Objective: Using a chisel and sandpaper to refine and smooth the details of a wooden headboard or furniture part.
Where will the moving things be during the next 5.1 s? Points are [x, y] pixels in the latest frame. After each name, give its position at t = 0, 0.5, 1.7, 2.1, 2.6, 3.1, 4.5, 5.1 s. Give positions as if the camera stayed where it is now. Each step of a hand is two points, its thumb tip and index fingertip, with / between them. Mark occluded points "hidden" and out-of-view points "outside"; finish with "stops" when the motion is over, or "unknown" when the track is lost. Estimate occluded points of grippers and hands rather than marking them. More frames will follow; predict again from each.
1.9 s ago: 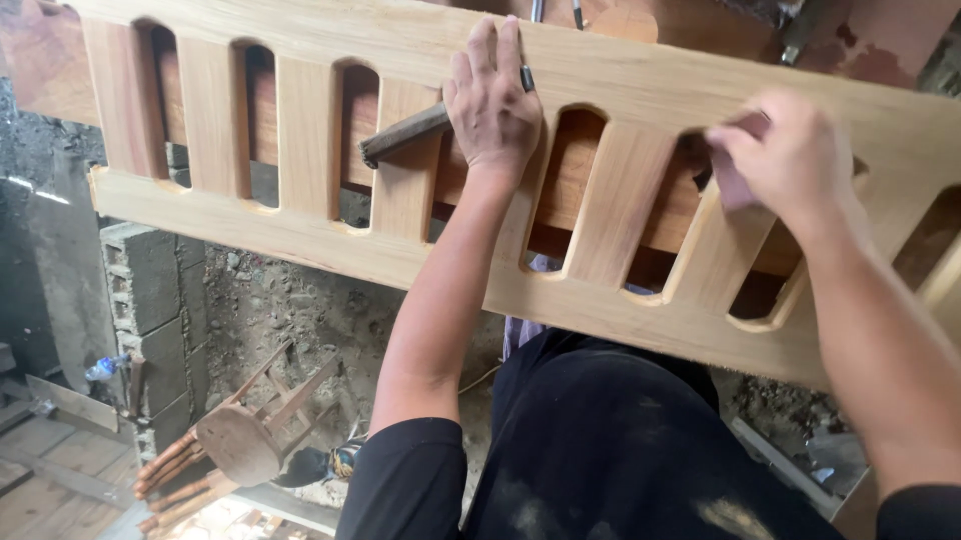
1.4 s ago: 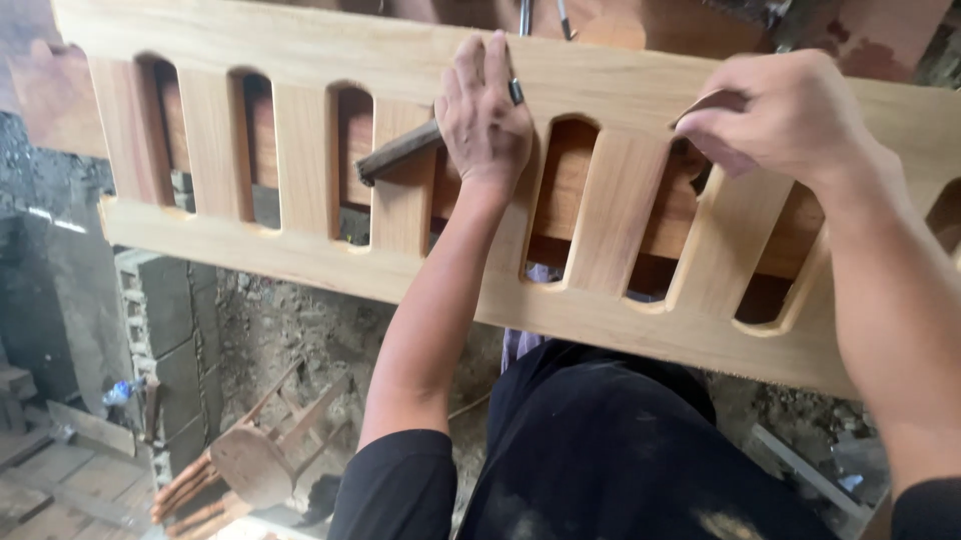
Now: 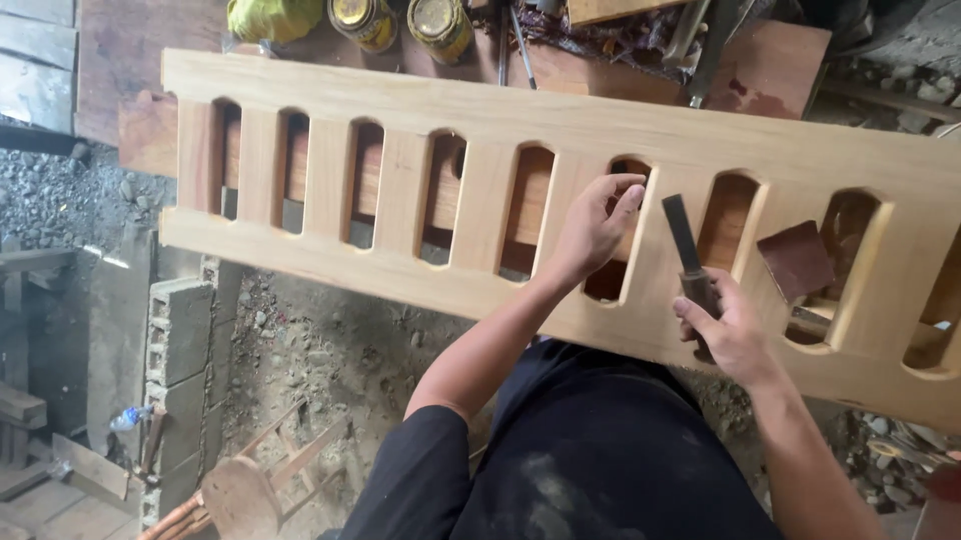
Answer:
long chisel with worn wooden handle: [692, 274] [665, 276] [698, 233] [715, 98] [666, 90] [660, 85] [668, 82] [668, 82]
left hand: [636, 194]/[641, 183] [651, 218]/[655, 193] [628, 175]/[618, 135] [574, 98]/[567, 82] [573, 85]/[569, 71] outside outside outside
right hand: [674, 306]/[681, 285] [652, 307]/[664, 273] [687, 265]/[703, 219] [740, 127]/[733, 94] [676, 112]/[693, 78] [697, 113]/[727, 89] [706, 208]/[726, 203] [707, 204]/[723, 204]

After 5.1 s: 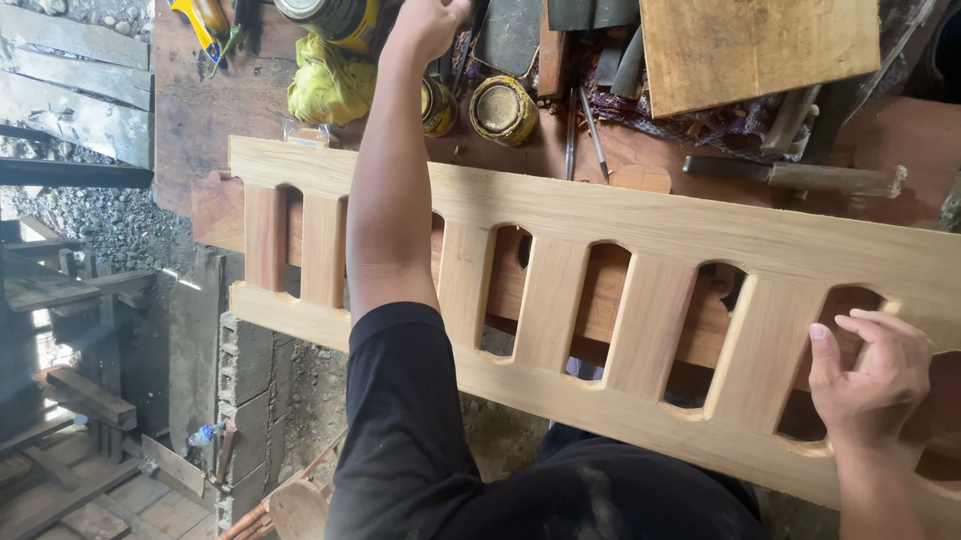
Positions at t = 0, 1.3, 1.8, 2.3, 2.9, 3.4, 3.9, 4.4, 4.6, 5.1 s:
short chisel with orange-ringed handle: hidden hidden [747, 391] [780, 408] [759, 397] [760, 393] [767, 392] [772, 394] [764, 397] [761, 396]
left hand: [458, 3]/[448, 9] outside/[455, 10] [730, 373]/[751, 371] [708, 393]/[742, 350] [708, 391]/[733, 338] [703, 383]/[730, 332] [702, 379]/[729, 330] [702, 374]/[718, 333] [704, 378]/[725, 333] [699, 379]/[729, 332]
right hand: [821, 337]/[843, 340] [857, 360]/[871, 358] [746, 433]/[781, 364] [761, 458]/[778, 397] [748, 447]/[771, 376] [747, 437]/[770, 374] [758, 442]/[774, 373] [773, 453]/[773, 378] [756, 449]/[767, 379] [757, 440]/[770, 376]

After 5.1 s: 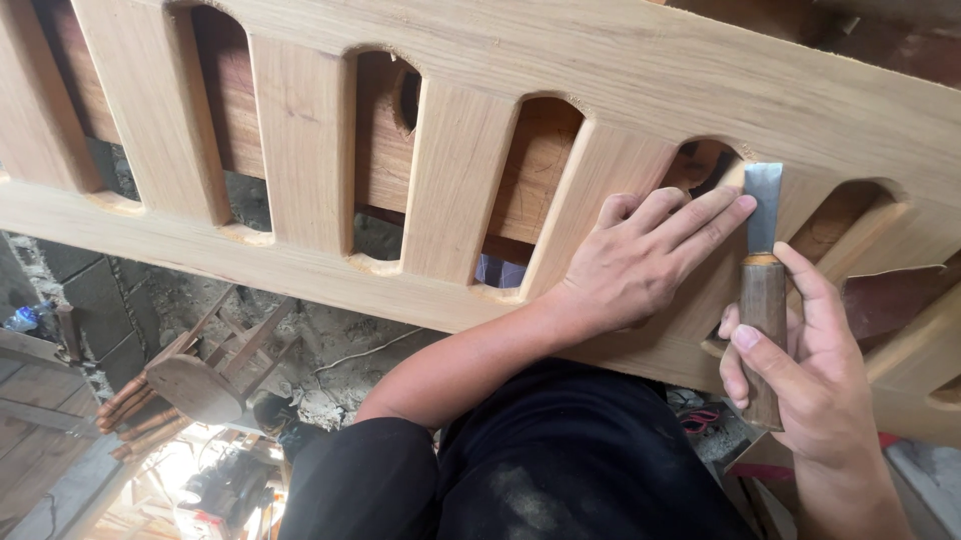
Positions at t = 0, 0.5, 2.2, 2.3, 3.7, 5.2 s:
reddish sandpaper piece: [892, 305] [892, 305] [892, 305] [892, 305] [758, 241] [755, 142]
left hand: [682, 256]/[746, 194] [682, 254]/[746, 191] [395, 98]/[385, 66] [377, 78]/[369, 56] [433, 62]/[397, 45] [425, 76]/[380, 34]

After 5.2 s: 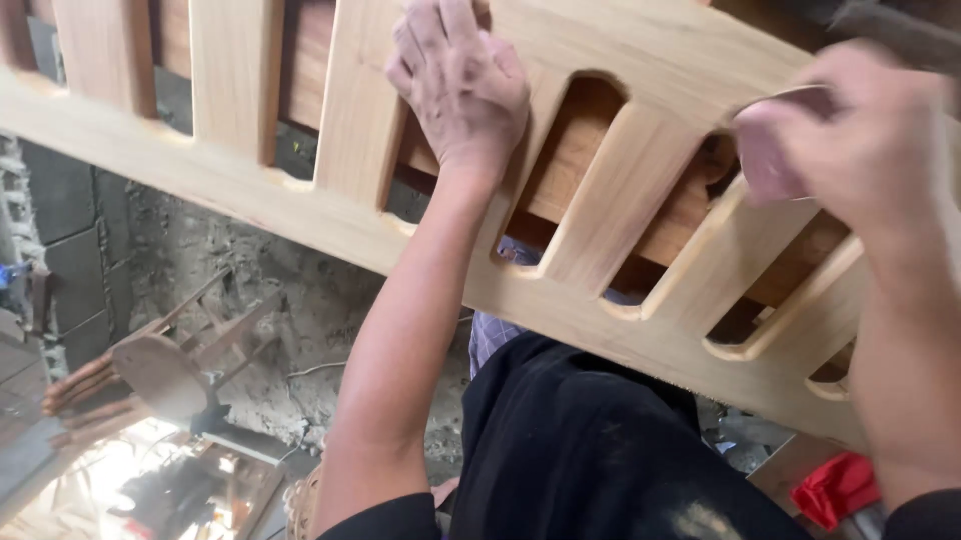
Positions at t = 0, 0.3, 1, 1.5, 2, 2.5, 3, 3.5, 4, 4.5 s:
reddish sandpaper piece: [776, 147] [767, 193] [779, 196] [816, 154] [830, 171] [830, 173] [808, 210] [754, 205] [738, 200] [743, 188]
right hand: [766, 123]/[806, 112] [754, 163]/[783, 162] [764, 153]/[790, 166] [773, 158]/[824, 144] [763, 172]/[830, 161] [755, 154]/[803, 145] [785, 160]/[812, 160] [754, 167]/[786, 167] [742, 151]/[784, 150] [745, 141]/[783, 149]

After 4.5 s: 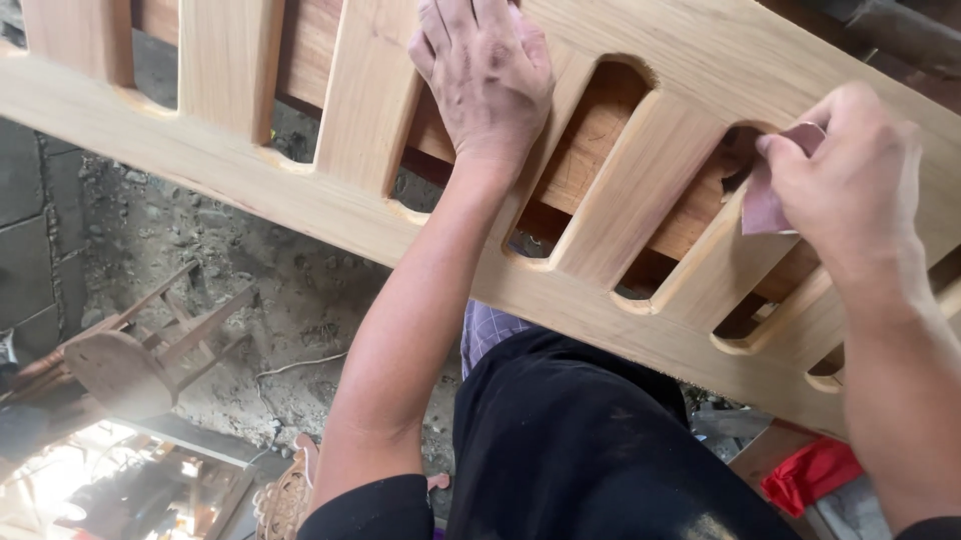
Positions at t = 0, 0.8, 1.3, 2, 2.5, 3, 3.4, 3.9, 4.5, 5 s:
reddish sandpaper piece: [773, 183] [870, 321] [848, 315] stops
long chisel with worn wooden handle: [871, 18] [871, 18] [879, 12] [886, 309] [759, 283] [765, 294] [768, 298] [778, 292] [758, 299] [756, 295]
left hand: [521, 14]/outside [544, 26]/[533, 5] [731, 195]/[745, 149] [793, 230]/[808, 153] [713, 234]/[764, 179] [714, 232]/[770, 179] [718, 231]/[770, 175] [713, 230]/[764, 169] [716, 233]/[760, 176] [708, 232]/[762, 173]
right hand: [771, 137]/[811, 145] [855, 289]/[892, 290] [910, 64]/[960, 12] [816, 372]/[840, 317] [736, 345]/[778, 274] [748, 351]/[773, 283] [754, 353]/[775, 285] [768, 341]/[782, 282] [745, 361]/[769, 291] [741, 355]/[766, 286]

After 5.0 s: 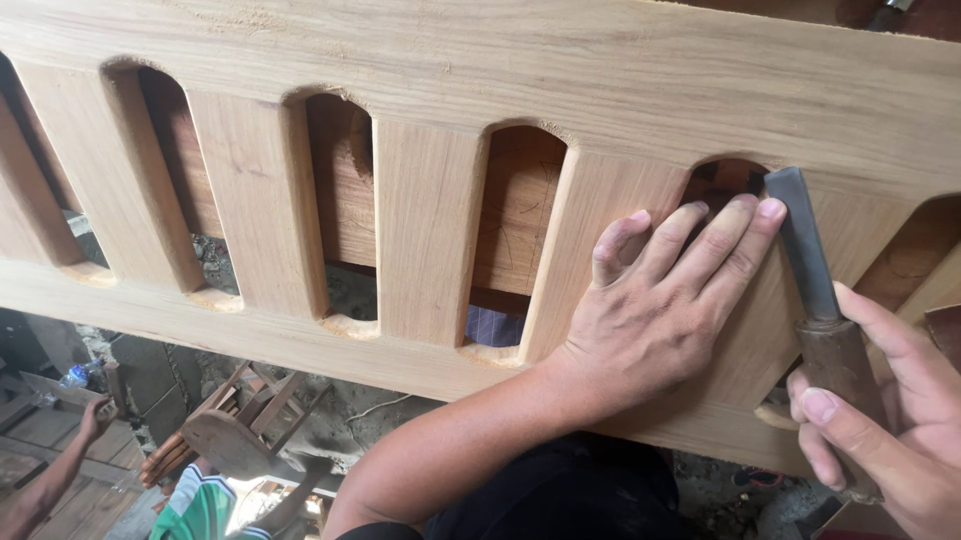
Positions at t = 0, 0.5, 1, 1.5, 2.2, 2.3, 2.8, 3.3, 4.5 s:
long chisel with worn wooden handle: [826, 326] [845, 314] [863, 305] [845, 336] [767, 328] [766, 334] [818, 334] [832, 329] [837, 331]
left hand: [713, 283]/[764, 199] [720, 283]/[753, 195] [720, 276]/[756, 189] [706, 281]/[723, 204] [728, 304]/[749, 229] [723, 304]/[751, 227] [704, 297]/[756, 221] [704, 286]/[755, 215] [710, 291]/[765, 212]
right hand: [821, 410]/[838, 310] [852, 396]/[867, 301] [870, 375]/[866, 289] [872, 405]/[865, 315] [741, 396]/[782, 283] [742, 398]/[785, 291] [834, 392]/[826, 299] [854, 391]/[832, 294] [860, 394]/[827, 296]

